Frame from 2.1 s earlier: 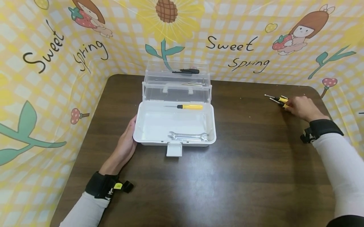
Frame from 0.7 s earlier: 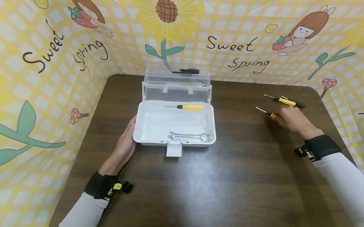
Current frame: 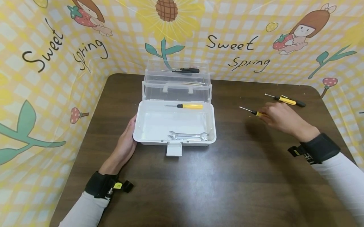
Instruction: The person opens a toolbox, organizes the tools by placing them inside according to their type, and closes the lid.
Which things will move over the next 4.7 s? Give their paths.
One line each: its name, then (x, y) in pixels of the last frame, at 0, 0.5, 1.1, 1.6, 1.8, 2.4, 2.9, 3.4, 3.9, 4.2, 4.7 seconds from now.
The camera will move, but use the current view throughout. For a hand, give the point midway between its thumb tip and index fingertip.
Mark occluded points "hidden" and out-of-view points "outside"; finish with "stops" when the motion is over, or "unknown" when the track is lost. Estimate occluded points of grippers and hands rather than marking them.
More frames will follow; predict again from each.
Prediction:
yellow-handled screwdriver: (258, 114) (249, 108) (231, 102) (214, 97) (211, 95) (199, 95) (190, 100) (189, 102) stops
right hand: (251, 117) (242, 111) (225, 104) (210, 99) (207, 98) (198, 97) (190, 101) (186, 103) (184, 104) (185, 104) (193, 104)

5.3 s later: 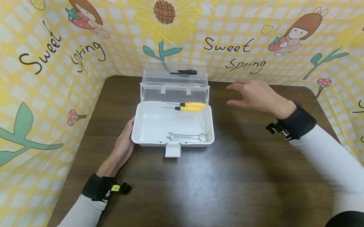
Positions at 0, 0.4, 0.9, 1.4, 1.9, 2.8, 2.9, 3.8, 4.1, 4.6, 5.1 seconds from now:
yellow-handled screwdriver: (278, 100) (278, 100) (278, 100) (278, 100) (278, 100) (278, 100) (278, 100) (277, 101) (276, 101) (276, 103) (271, 109)
right hand: (221, 97) (243, 91) (262, 90) (271, 93) (273, 95) (271, 101) (271, 101) (271, 101) (271, 102) (271, 106) (265, 112)

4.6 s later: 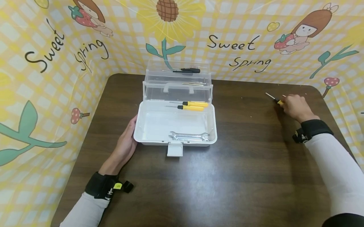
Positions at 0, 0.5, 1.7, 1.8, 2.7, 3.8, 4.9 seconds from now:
yellow-handled screwdriver: (280, 103) (275, 109) (249, 113) (245, 112) (216, 101) (192, 97) (189, 100)
right hand: (275, 105) (269, 111) (242, 116) (239, 115) (212, 104) (189, 100) (187, 101)

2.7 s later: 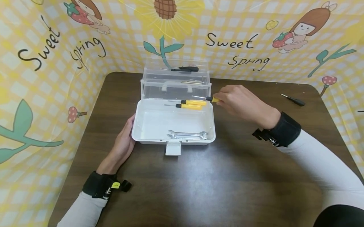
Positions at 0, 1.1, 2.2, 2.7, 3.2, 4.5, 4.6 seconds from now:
yellow-handled screwdriver: (214, 100) (191, 96) (187, 99) stops
right hand: (210, 102) (188, 99) (185, 100) (203, 95) (238, 94) (290, 100) (290, 100)

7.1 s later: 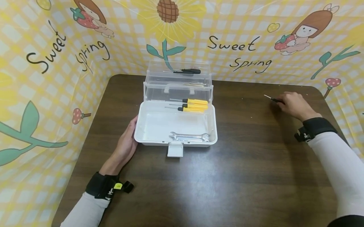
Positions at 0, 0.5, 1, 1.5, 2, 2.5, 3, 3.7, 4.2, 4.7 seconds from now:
small black screwdriver: (276, 101) (259, 95) (243, 86) (226, 73) (212, 66) (204, 65) (197, 67) stops
right hand: (270, 102) (253, 97) (236, 89) (220, 75) (207, 68) (199, 68) (193, 70) (190, 69) (191, 67) (201, 66)

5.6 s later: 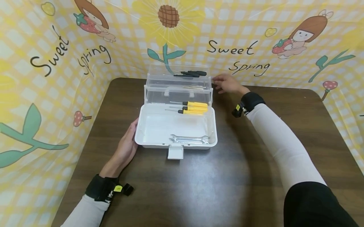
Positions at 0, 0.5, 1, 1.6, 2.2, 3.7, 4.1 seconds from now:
right hand: (208, 81) (202, 83) (202, 84) (202, 81) (202, 79) (207, 68) (208, 65)

